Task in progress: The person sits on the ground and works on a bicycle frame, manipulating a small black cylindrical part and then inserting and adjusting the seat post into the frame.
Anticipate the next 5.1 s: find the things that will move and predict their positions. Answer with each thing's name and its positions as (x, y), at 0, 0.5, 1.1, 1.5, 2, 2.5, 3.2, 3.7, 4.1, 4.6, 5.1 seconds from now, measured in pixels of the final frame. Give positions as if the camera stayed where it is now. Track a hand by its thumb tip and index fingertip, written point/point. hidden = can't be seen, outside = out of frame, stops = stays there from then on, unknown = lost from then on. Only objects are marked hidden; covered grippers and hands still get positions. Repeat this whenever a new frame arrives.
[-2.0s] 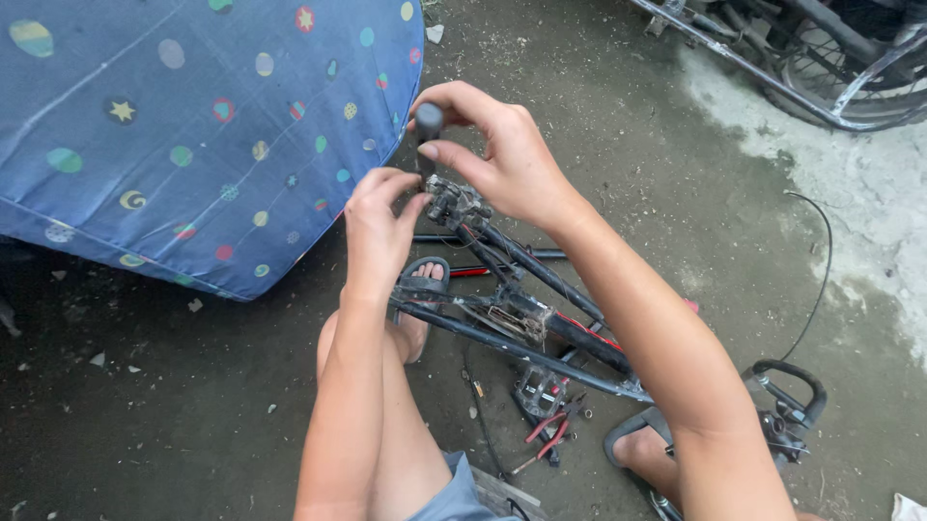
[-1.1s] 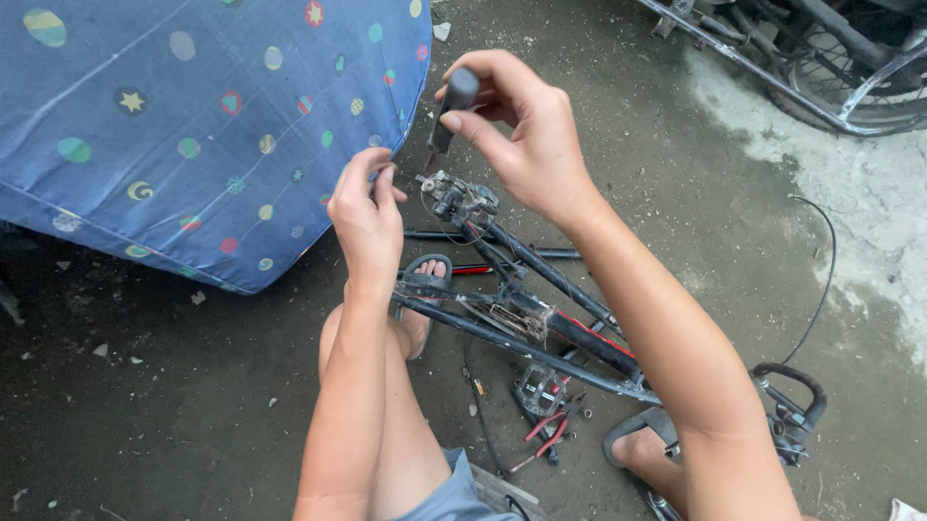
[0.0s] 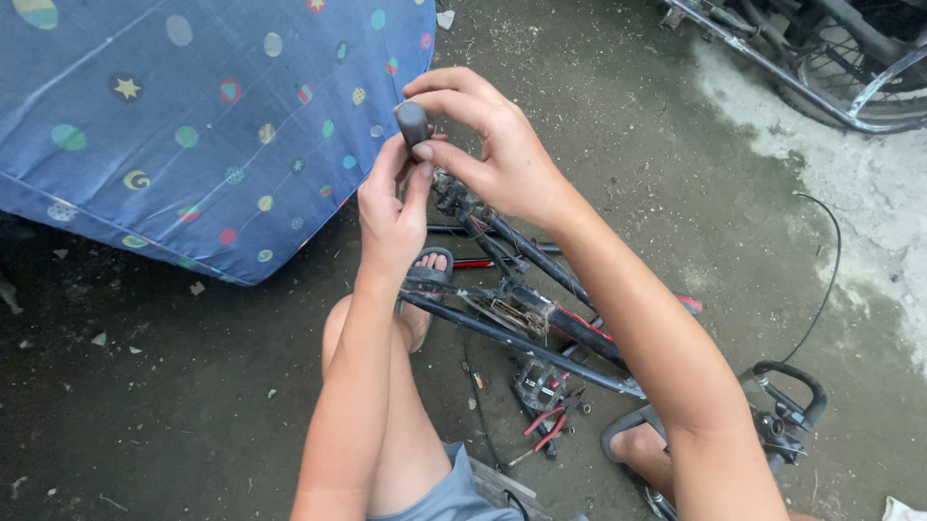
left hand: (430, 163)/(425, 132) (437, 167)/(418, 130) (433, 156)/(427, 133) (424, 156)/(426, 138) (431, 158)/(414, 127) (439, 170)/(415, 133) (422, 154)/(409, 125) (442, 147)/(407, 124) (431, 157)/(414, 103) (439, 165)/(413, 125) (444, 168)/(417, 128)
right hand: (426, 160)/(420, 119) (402, 165)/(428, 122) (427, 165)/(416, 119) (429, 166)/(418, 120) (430, 157)/(418, 120) (405, 160)/(423, 117) (416, 158)/(402, 108) (400, 159)/(436, 132) (428, 166)/(418, 121) (426, 172)/(428, 137) (410, 175)/(440, 140)

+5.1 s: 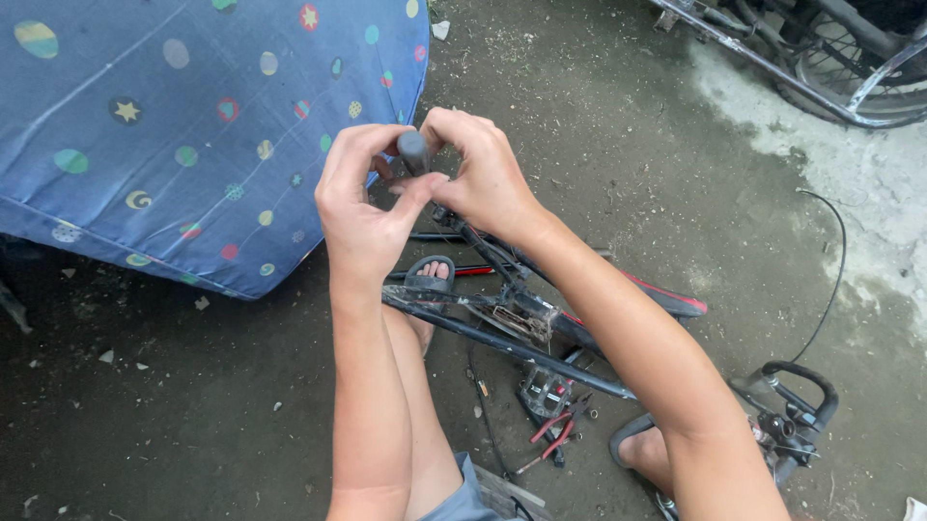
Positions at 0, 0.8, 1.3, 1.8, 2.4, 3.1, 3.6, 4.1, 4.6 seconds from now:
black-handled screwdriver: (416, 155) (404, 151) (409, 150) (406, 155) (410, 149) (415, 150) (415, 150) (332, 146) (334, 139)
left hand: (436, 176)/(407, 138) (421, 165)/(398, 128) (424, 170)/(398, 131) (428, 160)/(402, 139) (415, 166)/(410, 126) (422, 157)/(400, 131) (426, 164)/(402, 140) (292, 144)/(288, 120) (314, 135)/(291, 113)
right hand: (403, 184)/(432, 147) (412, 182)/(406, 141) (399, 177)/(409, 144) (416, 178)/(423, 147) (411, 188)/(397, 151) (416, 183)/(412, 141) (415, 180)/(429, 147) (427, 180)/(434, 196) (470, 147)/(444, 126)

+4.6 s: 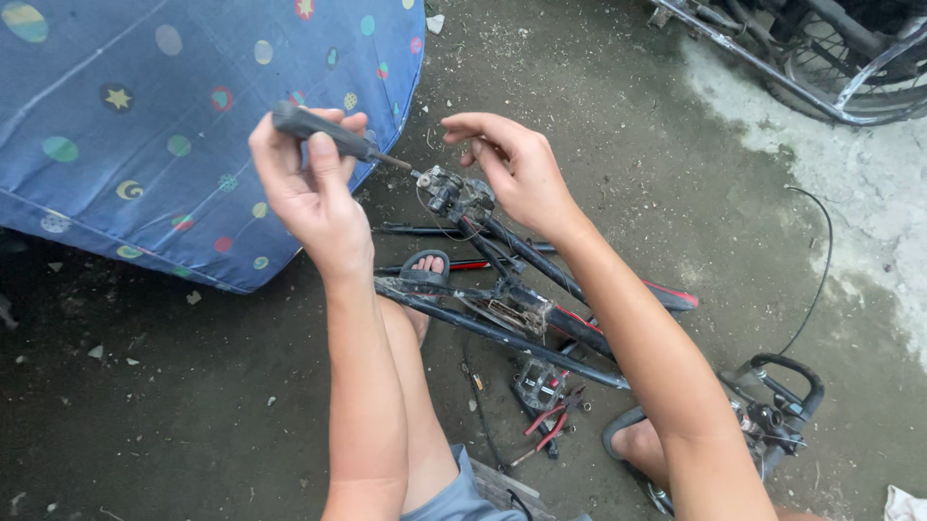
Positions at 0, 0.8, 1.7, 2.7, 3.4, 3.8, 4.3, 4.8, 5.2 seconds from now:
black-handled screwdriver: (339, 137) (404, 138) (403, 136) (429, 134) (388, 133) (390, 131) (402, 130) (421, 130) (407, 133)
black and red bicycle frame: (536, 305) (547, 309) (545, 312) (552, 324) stops
left hand: (318, 134)/(295, 111) (407, 143)/(390, 114) (421, 147)/(407, 118) (443, 151)/(419, 126) (397, 137)/(394, 109) (412, 138)/(381, 116) (417, 144)/(397, 117) (432, 150)/(409, 129) (416, 147)/(405, 118)
right hand: (475, 146)/(449, 125) (437, 186)/(422, 162) (423, 179)/(430, 159) (419, 171)/(417, 155) (409, 180)/(401, 160) (404, 177)/(419, 163) (414, 179)/(429, 162) (416, 179)/(433, 162) (418, 190)/(416, 133)

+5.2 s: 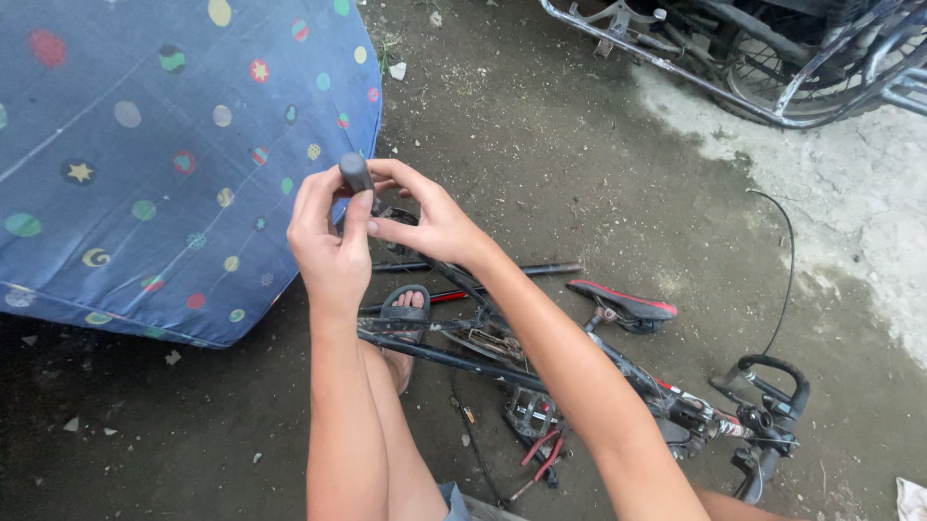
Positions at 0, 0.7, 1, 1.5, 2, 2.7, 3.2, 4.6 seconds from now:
black-handled screwdriver: (358, 178) (342, 189) (338, 199) (365, 182) (354, 181) (339, 198) (354, 188) (355, 186)
left hand: (367, 191)/(354, 165) (354, 198)/(342, 171) (369, 191)/(340, 167) (386, 198)/(350, 183) (368, 196)/(344, 176) (374, 195)/(343, 170) (363, 198)/(345, 173) (378, 192)/(341, 177)
right hand: (375, 229)/(368, 177) (360, 221)/(353, 184) (356, 236)/(344, 191) (362, 218)/(395, 191) (368, 220)/(354, 174) (362, 230)/(351, 190) (369, 228)/(358, 185) (373, 218)/(369, 184)

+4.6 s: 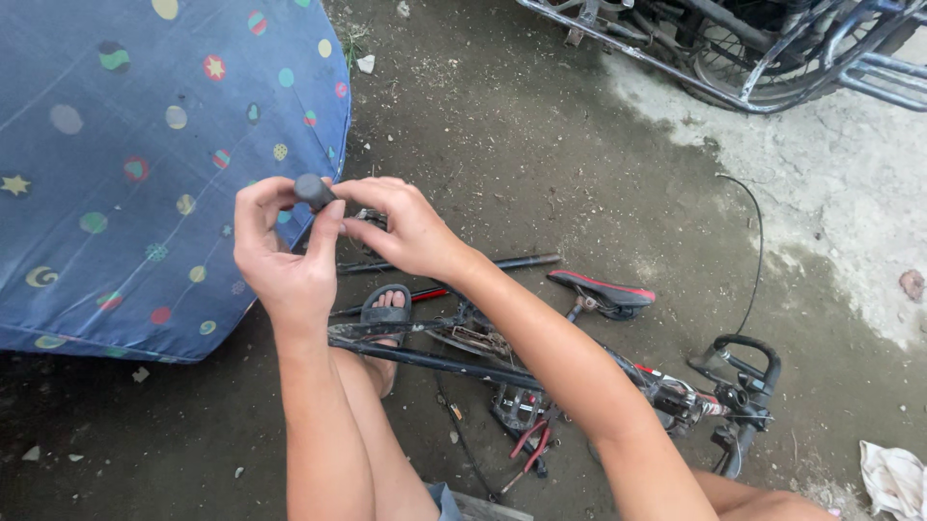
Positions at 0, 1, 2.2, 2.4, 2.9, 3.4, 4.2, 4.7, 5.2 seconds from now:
black-handled screwdriver: (317, 192) (318, 186) (529, 289) (607, 310) (686, 348) (771, 369) (668, 335) (646, 339) (674, 342)
black and red bicycle frame: (497, 343) (497, 343) (497, 343) (497, 343) (525, 327) (552, 330) (551, 342) (550, 349) (543, 351)
left hand: (342, 198)/(301, 184) (338, 196)/(309, 170) (500, 309)/(507, 265) (546, 330)/(546, 313) (600, 357)/(598, 349) (603, 341)/(598, 305) (584, 344)/(587, 325) (583, 344)/(582, 335) (580, 361)/(585, 338)
right hand: (340, 225)/(333, 190) (338, 224)/(339, 191) (556, 297)/(567, 274) (638, 305)/(652, 292) (719, 360)/(726, 331) (803, 381)/(820, 359) (691, 340)/(693, 325) (664, 345)/(670, 335) (690, 343)/(709, 326)

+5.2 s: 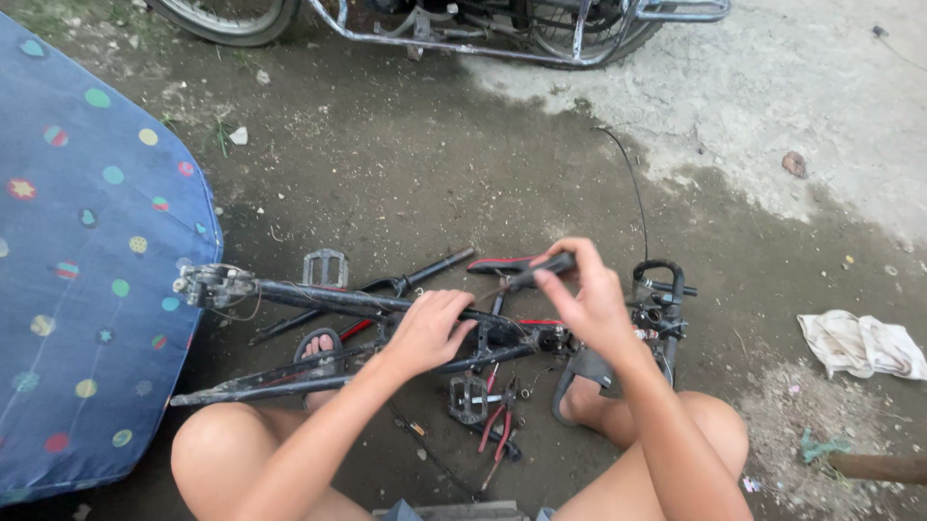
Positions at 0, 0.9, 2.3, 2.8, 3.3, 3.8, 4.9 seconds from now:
black-handled screwdriver: (529, 276) (504, 310) (493, 332) (487, 332) (478, 323) (487, 329) (480, 323)
black and red bicycle frame: (435, 330) (408, 321) (412, 316) stops
left hand: (474, 326)/(469, 304) (464, 365)/(479, 315) (479, 348)/(483, 323) (484, 347)/(490, 316) stops
right hand: (541, 272)/(552, 251) (514, 318)/(509, 287) (475, 344)/(505, 318) (472, 352)/(484, 315) (488, 342)/(478, 307) (486, 341)/(479, 309) (501, 344)/(484, 305)

